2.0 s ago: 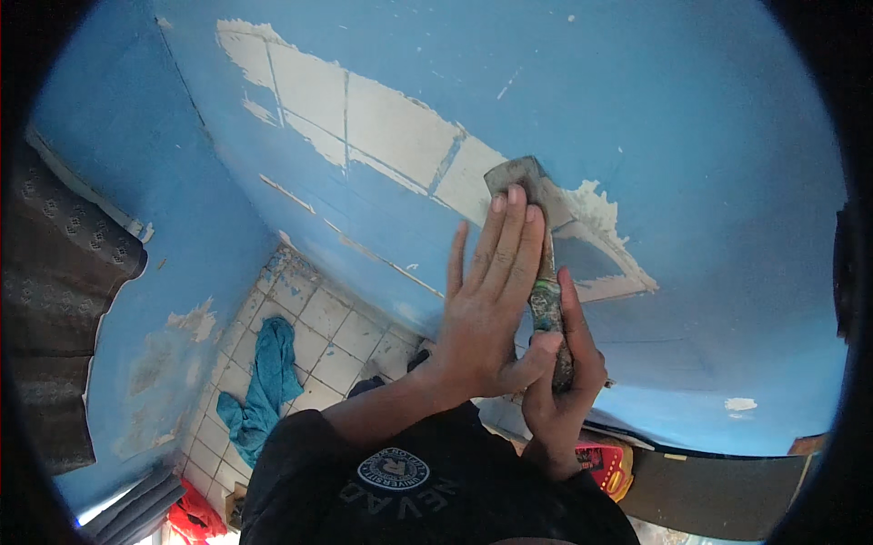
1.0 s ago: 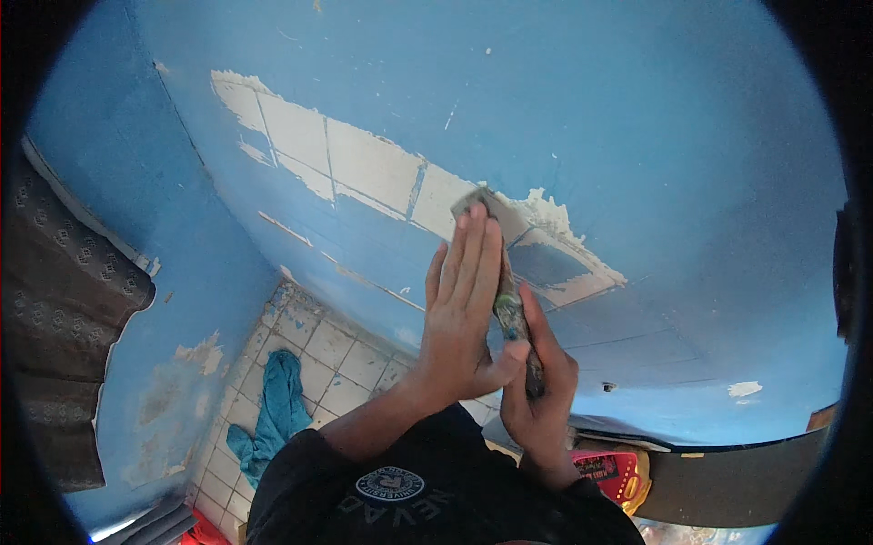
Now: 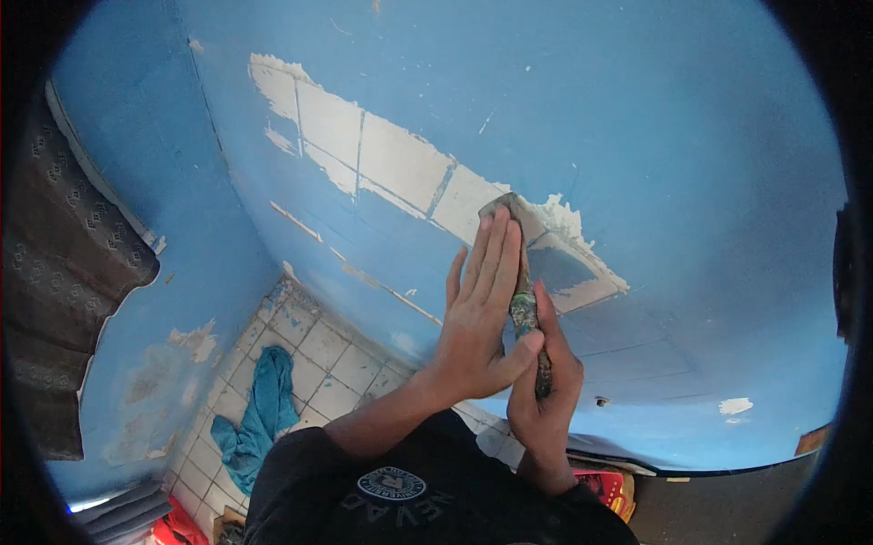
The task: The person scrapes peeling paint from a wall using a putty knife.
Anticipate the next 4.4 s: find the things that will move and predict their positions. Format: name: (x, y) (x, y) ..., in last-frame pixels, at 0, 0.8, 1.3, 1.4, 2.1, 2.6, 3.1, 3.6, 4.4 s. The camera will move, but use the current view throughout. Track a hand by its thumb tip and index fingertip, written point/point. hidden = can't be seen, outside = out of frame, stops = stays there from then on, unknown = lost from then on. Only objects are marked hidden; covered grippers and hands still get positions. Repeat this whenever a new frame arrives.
putty knife with worn green handle: (522, 292) (492, 247) (420, 413) (413, 414) (462, 375) (468, 394) (321, 290) (283, 235) (285, 242)
left hand: (542, 326)/(504, 223) (520, 281)/(467, 188) (400, 396)/(388, 379) (391, 399)/(382, 382) (486, 476)/(467, 464) (506, 473)/(474, 469) (334, 420)/(314, 423) (187, 363)/(185, 361) (183, 359)/(184, 360)
right hand: (525, 340)/(542, 285) (506, 303)/(517, 250) (433, 437)/(433, 406) (424, 442)/(421, 409) (479, 403)/(472, 368) (482, 413)/(478, 387) (333, 315)/(328, 285) (284, 250)/(291, 226) (285, 254)/(295, 231)

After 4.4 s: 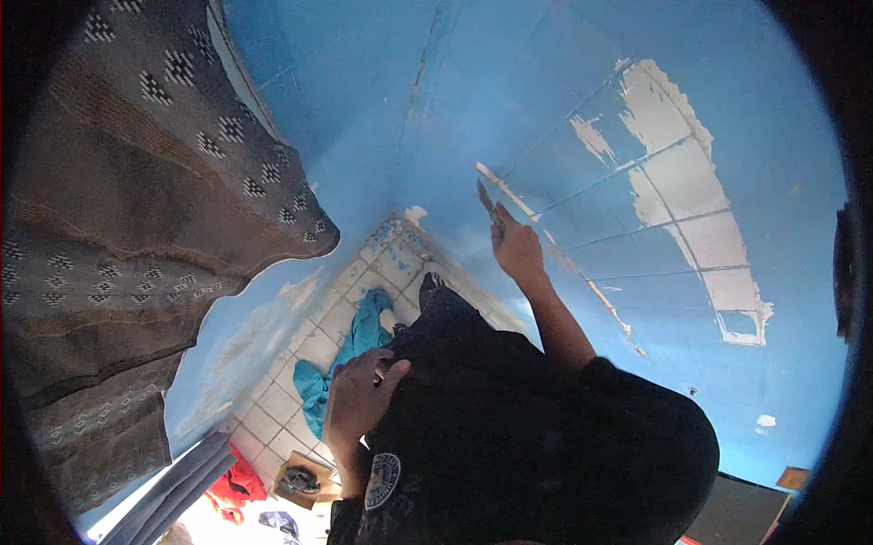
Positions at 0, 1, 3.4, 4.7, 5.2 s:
putty knife with worn green handle: (494, 214) (523, 204) hidden outside outside
left hand: (405, 364)/(387, 357) (372, 362)/(360, 357) (561, 420)/(554, 409) outside outside
right hand: (496, 228)/(505, 204) (518, 231)/(518, 201) (554, 411)/(554, 405) outside outside

